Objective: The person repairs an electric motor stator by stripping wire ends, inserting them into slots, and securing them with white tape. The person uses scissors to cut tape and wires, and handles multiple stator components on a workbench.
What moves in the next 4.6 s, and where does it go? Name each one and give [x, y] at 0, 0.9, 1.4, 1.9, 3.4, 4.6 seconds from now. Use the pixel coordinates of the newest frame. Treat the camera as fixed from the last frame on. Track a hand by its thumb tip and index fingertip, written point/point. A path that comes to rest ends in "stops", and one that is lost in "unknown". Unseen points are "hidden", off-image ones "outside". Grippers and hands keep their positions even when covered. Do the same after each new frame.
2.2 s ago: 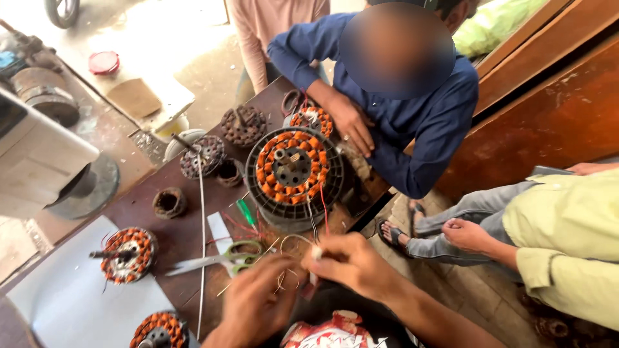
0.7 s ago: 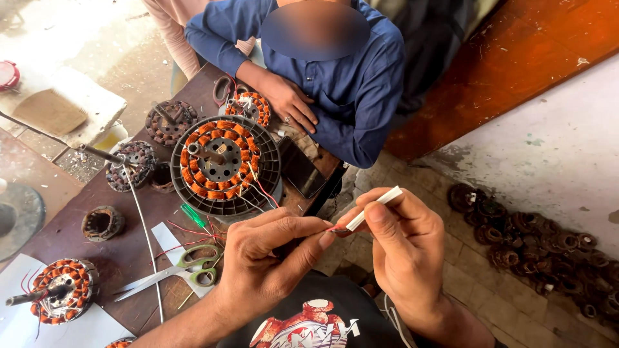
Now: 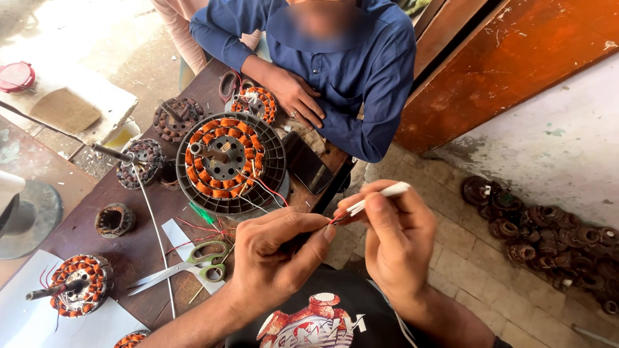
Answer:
white insulating sleeves: [378, 198] [371, 199] [359, 198] [355, 196] [331, 207] [327, 204]
left hand: [329, 234]/[328, 224] [328, 233]/[328, 221] [325, 230]/[326, 219] [318, 219]/[322, 216] [307, 219]/[310, 207] [306, 220]/[311, 224]
right hand: [378, 200]/[370, 191] [367, 199]/[360, 195] [357, 201]/[351, 197] [362, 198]/[353, 190] [326, 212]/[320, 201] [330, 213]/[325, 205]

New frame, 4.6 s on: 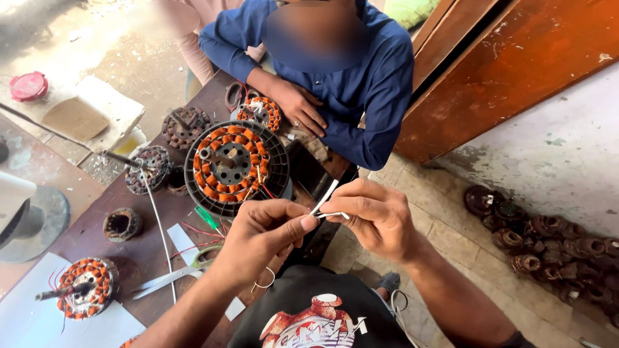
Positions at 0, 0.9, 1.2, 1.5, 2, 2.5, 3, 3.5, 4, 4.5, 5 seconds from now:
white insulating sleeves: [329, 205] [349, 209] [348, 209] [349, 206] [341, 205] [327, 222] [324, 230] [322, 215] [325, 217] [320, 221] [318, 221]
red, black and white stator lead wires: [267, 193] [275, 193] [272, 193] [273, 193] [268, 195] [261, 210] [258, 216] [256, 209] [254, 214] [248, 219] [247, 217]
left hand: [309, 221]/[314, 226] [317, 230]/[318, 233] [316, 228]/[317, 231] [319, 227]/[318, 226] [316, 226]/[315, 219] [308, 241]/[304, 231] [308, 246]/[307, 233] [302, 235]/[298, 219] [303, 237]/[303, 232] [301, 240]/[296, 230] [293, 230]/[291, 219]
right hand: [332, 214]/[327, 206] [359, 210]/[351, 203] [354, 209]/[349, 205] [353, 204]/[349, 202] [350, 205]/[339, 209] [322, 230]/[317, 230] [320, 244]/[314, 229] [322, 227]/[313, 213] [318, 226]/[318, 229] [312, 231]/[306, 224] [316, 220]/[312, 217]

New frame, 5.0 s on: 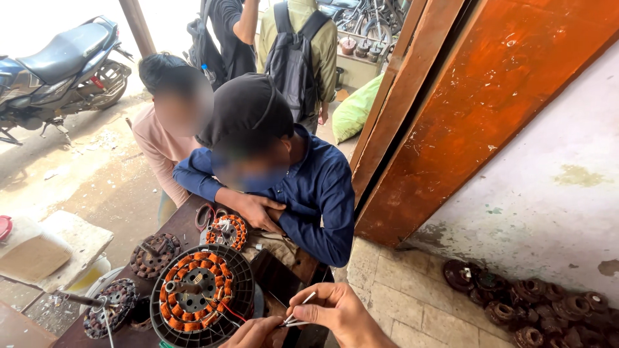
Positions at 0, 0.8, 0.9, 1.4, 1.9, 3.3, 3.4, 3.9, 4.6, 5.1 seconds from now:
white insulating sleeves: [301, 308] [303, 273] [304, 270] [304, 276] [306, 278] [301, 283] [296, 287] [267, 307] [291, 286] [283, 309]
red, black and white stator lead wires: [234, 315] [241, 283] [243, 284] [244, 289] [247, 289] [277, 300] [243, 294] [245, 294] [275, 298] [291, 326]
left hand: [280, 323]/[277, 312] [280, 297]/[289, 292] [284, 299]/[292, 293] [280, 313]/[291, 294] [288, 305]/[293, 295] [281, 326]/[278, 287] [285, 343]/[282, 302] outside outside [269, 338]/[273, 327]
right hand: [298, 308]/[295, 305] [307, 284]/[302, 282] [302, 286]/[299, 284] [299, 281]/[297, 280] [299, 285]/[302, 286] [293, 298]/[291, 290] [290, 318]/[290, 306] [258, 313]/[260, 302] [307, 297]/[300, 298] [299, 324]/[292, 312]

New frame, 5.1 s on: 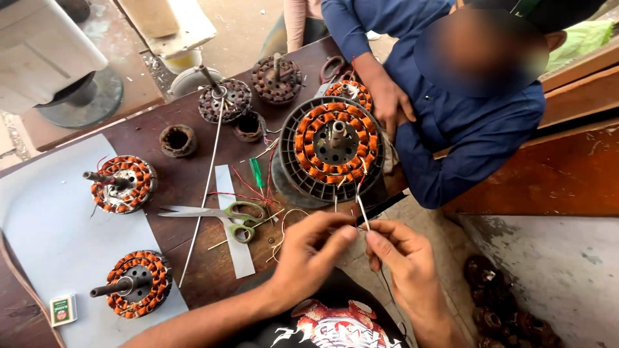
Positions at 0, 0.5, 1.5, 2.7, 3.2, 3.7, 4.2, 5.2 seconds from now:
white insulating sleeves: [363, 213] [352, 204] [346, 180] [347, 183] [349, 173] [363, 184] [398, 185] [384, 192]
red, black and white stator lead wires: [368, 234] [363, 242] [358, 231] [361, 227] [370, 209] [375, 226] [428, 204] [411, 213]
left hand: [349, 232]/[350, 224] [357, 218]/[365, 233] [357, 193]/[350, 212] [351, 210]/[350, 221] [335, 188]/[341, 191] [349, 169]/[361, 145] [351, 172]/[348, 141] [347, 180]/[365, 160]
right hand: [373, 236]/[368, 220] [364, 256]/[392, 213] [363, 259]/[382, 222] [351, 255]/[353, 262] [403, 232]/[391, 231] [371, 202]/[367, 188] [402, 196]/[409, 182] [394, 203]/[405, 199]

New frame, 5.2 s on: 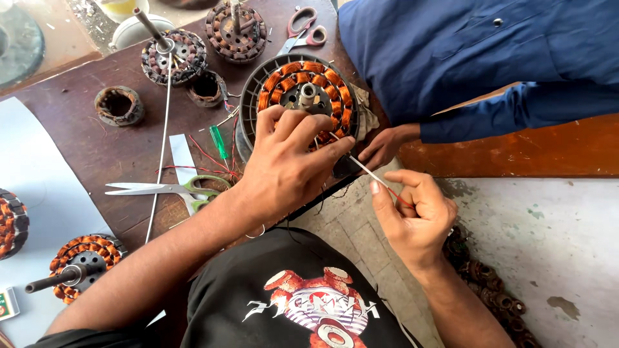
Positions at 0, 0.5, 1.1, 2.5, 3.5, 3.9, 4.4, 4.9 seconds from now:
white insulating sleeves: [368, 172] [357, 164] [346, 161] [348, 148] [340, 143] [341, 140] [346, 170] [364, 165]
red, black and white stator lead wires: [397, 195] [344, 184] [328, 174] hidden hidden hidden [332, 199] [389, 179]
left hand: [329, 161]/[349, 140] [335, 166]/[349, 143] [331, 167]/[325, 114] [328, 178]/[352, 149] [326, 179]/[351, 149] [333, 171]/[350, 138] [345, 173]/[362, 145] [344, 167]/[363, 150]
right hand: [378, 184]/[390, 180] [359, 185]/[377, 158] [351, 177]/[352, 165] [349, 157]/[362, 150] [342, 147]/[349, 138] [342, 150]/[352, 144] [343, 184]/[356, 156] [368, 174]/[370, 170]

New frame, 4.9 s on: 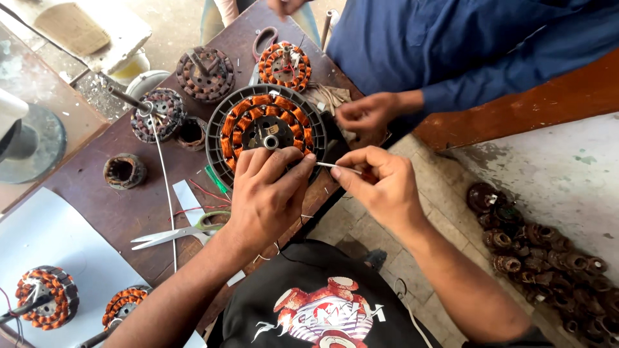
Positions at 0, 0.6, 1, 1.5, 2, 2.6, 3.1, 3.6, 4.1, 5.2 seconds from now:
white insulating sleeves: [332, 166] [343, 161] [334, 163] [338, 160] [341, 158] [330, 163] [329, 163] [346, 159] [345, 167] [319, 159]
red, black and white stator lead wires: [360, 174] [368, 159] [395, 219] [389, 214] [383, 210] hidden hidden [399, 207] [383, 210] [344, 163]
left hand: [304, 176]/[314, 156] [316, 177]/[315, 153] [314, 174]/[314, 151] [311, 167]/[310, 148] [310, 167]/[311, 143] [309, 173]/[317, 148] [310, 169]/[323, 149] [316, 168]/[323, 153] [315, 168]/[322, 152] [261, 194]/[244, 168]
right hand: [337, 174]/[340, 169] [336, 169]/[332, 155] [327, 164]/[327, 159] [326, 167]/[326, 158] [334, 163]/[332, 159] [339, 169]/[340, 167] [339, 165]/[337, 165] [335, 165]/[331, 157] [329, 168]/[328, 158] [292, 205]/[287, 184]

